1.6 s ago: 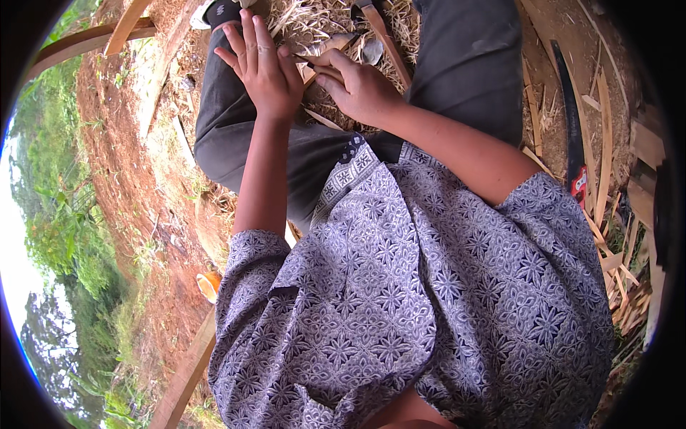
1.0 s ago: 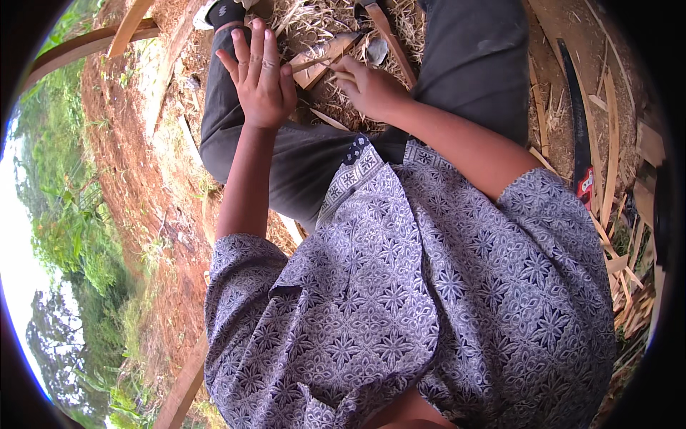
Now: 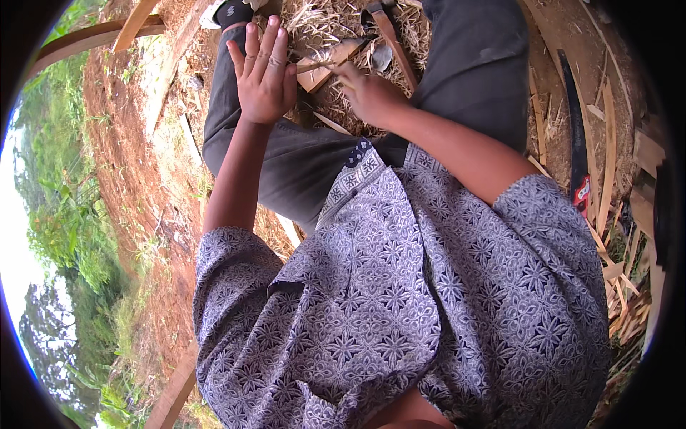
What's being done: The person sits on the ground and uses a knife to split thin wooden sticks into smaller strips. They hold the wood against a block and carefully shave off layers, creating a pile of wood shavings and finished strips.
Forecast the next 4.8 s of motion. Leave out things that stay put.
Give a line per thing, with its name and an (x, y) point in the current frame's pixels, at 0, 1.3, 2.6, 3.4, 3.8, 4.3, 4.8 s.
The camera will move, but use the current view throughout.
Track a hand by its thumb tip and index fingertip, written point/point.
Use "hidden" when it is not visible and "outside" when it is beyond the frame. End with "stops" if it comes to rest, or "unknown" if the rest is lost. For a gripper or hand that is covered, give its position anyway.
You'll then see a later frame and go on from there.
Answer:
wooden-handled knife: (339, 72) (354, 95) (370, 66) (369, 80) (360, 65) (366, 81) (390, 49)
thin whittled wooden stick: (312, 66) (328, 88) (337, 87) (336, 88) (331, 85) (318, 84) (317, 83)
left hand: (294, 61)/(285, 28) (362, 122)/(353, 126) (385, 118)/(373, 131) (385, 119)/(374, 132) (378, 114)/(370, 129) (349, 109)/(352, 127) (316, 102)/(331, 110)
right hand: (345, 91)/(343, 75) (371, 99)/(366, 95) (379, 68)/(382, 65) (377, 77)/(382, 73) (368, 66)/(372, 62) (375, 81)/(382, 76) (387, 52)/(390, 46)

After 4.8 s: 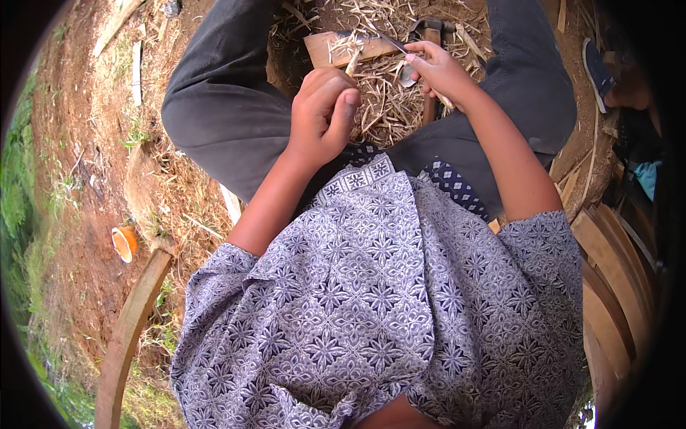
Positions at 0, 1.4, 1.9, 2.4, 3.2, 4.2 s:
wooden-handled knife: (408, 54) (433, 30) (444, 29) (440, 27) (443, 26) hidden
thin whittled wooden stick: (353, 64) hidden hidden hidden (217, 240) (443, 92)
thin wooden stick: hidden (209, 242) (209, 242) (209, 242) (216, 257) (503, 119)
thin wooden stick: hidden (210, 413) (210, 413) (210, 413) (190, 399) (425, 55)
left hand: (347, 85)/(350, 97) outside (138, 369)/(98, 338) (228, 235)/(223, 238) (224, 256)/(220, 259) (446, 149)/(458, 160)
right hand: (406, 56)/(408, 51) (428, 21)/(427, 20) (438, 15)/(437, 11) (434, 10)/(434, 5) (431, 5)/(432, 1) (476, 88)/(452, 75)

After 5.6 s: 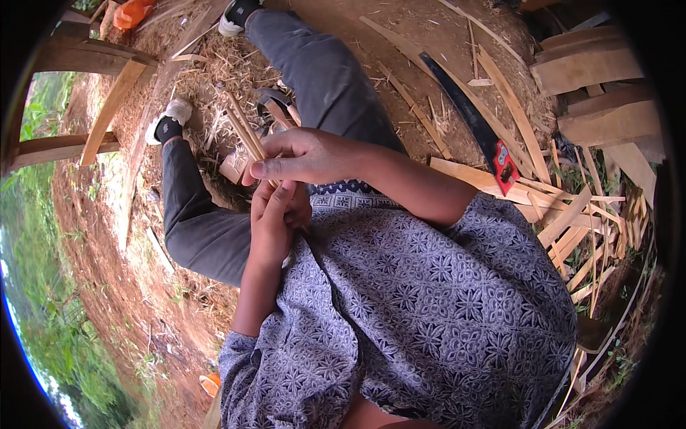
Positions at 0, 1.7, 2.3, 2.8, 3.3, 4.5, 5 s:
thin whittled wooden stick: (249, 142) (187, 265) (187, 234) (197, 228) (186, 224) (195, 212) (221, 136)
thin wooden stick: (252, 134) (169, 275) (178, 242) (188, 241) (186, 237) (192, 215) (218, 130)
thin wooden stick: (248, 136) (177, 271) (185, 237) (181, 251) (182, 250) (185, 227) (216, 131)
left hand: (284, 178)/(290, 189) (209, 250)/(227, 262) (215, 227)/(232, 244) (225, 226)/(241, 241) (216, 219)/(234, 238) (221, 208)/(238, 224) (239, 152)/(244, 164)
right hand: (253, 176)/(254, 182) outside unknown

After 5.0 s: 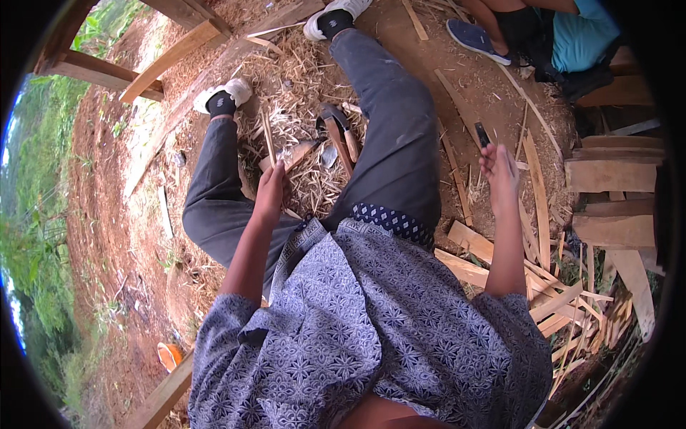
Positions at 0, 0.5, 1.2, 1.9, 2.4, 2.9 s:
wooden-handled claw hammer: (338, 139) (332, 139) (267, 96) (126, 71) outside outside
red-handled hand saw: (497, 195) (497, 195) (503, 200) (478, 194) (484, 225) (481, 187)
thin whittled wooden stick: (268, 139) (314, 114) hidden hidden hidden hidden
thin wooden stick: (270, 137) (316, 114) hidden hidden hidden hidden
thin wooden stick: (269, 139) (315, 115) hidden hidden hidden hidden
left hand: (280, 161)/(282, 175) (339, 140)/(307, 145) (265, 76)/(253, 85) (160, 6)/(146, 1) outside outside
right hand: (500, 148)/(488, 149) (472, 214)/(468, 218) (497, 249)/(511, 243) (473, 250)/(470, 247) (469, 256)/(466, 251) (465, 256)/(462, 255)

